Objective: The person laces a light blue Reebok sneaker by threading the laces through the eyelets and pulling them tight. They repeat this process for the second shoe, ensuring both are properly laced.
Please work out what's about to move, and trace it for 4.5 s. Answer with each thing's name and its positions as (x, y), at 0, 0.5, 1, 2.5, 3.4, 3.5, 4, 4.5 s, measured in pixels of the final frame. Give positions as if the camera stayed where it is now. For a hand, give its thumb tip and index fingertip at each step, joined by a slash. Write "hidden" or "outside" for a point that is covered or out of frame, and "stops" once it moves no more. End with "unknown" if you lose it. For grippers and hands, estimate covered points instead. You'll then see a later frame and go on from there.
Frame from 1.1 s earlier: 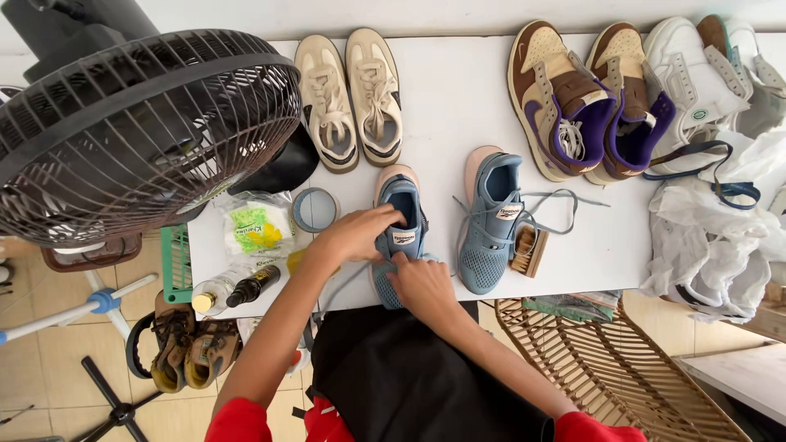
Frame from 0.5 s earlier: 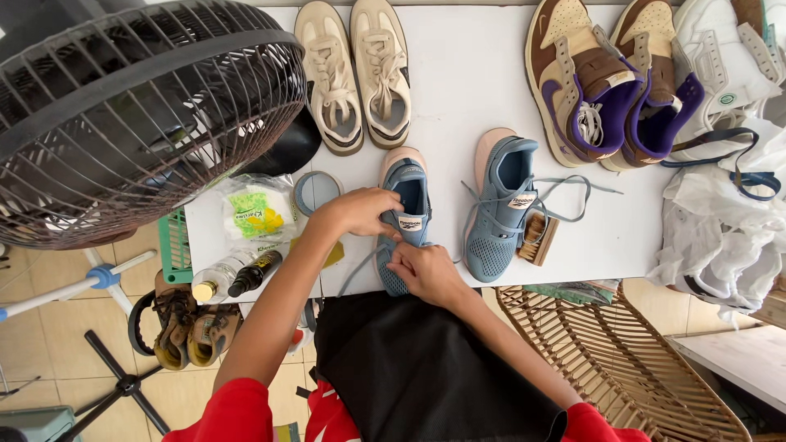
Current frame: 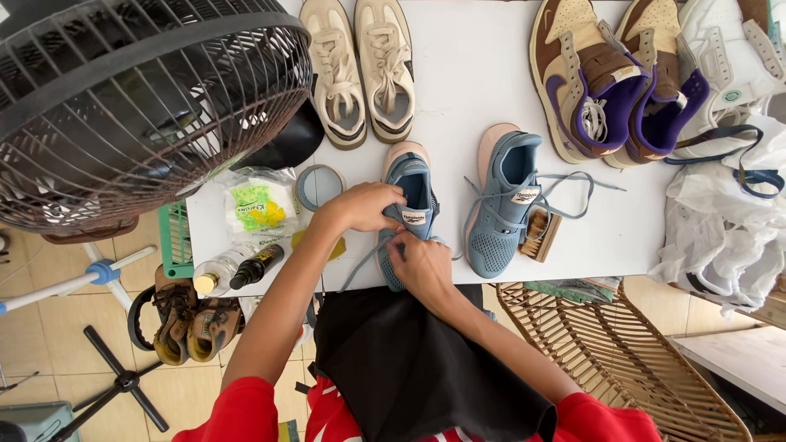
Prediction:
light blue Reebok sneaker: (408, 215) (406, 216) (407, 217) (409, 218) (487, 335) (487, 335) (487, 335) (420, 242)
light blue shoelace: (368, 255) (395, 250) (401, 249) (416, 245) (557, 394) outside (426, 273) (369, 272)
left hand: (403, 228)/(408, 210) (405, 240)/(397, 215) (410, 239)/(394, 219) (415, 250)/(377, 219) outside/(564, 439) outside (318, 268)/(335, 252) (389, 246)/(405, 208)
right hand: (393, 248)/(398, 246) (409, 263)/(409, 251) (432, 256)/(437, 253) (439, 250)/(437, 248) (579, 407)/(573, 382) (607, 421)/(592, 388) (548, 242)/(523, 232) (398, 259)/(408, 246)

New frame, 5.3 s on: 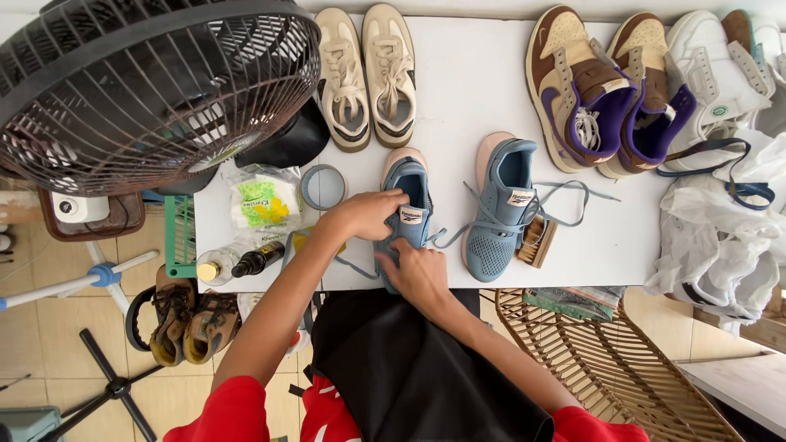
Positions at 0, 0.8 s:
light blue shoelace: (366, 271) (396, 253)
left hand: (385, 226)/(414, 197) (405, 241)/(408, 206)
right hand: (381, 255)/(395, 250) (414, 258)/(417, 253)

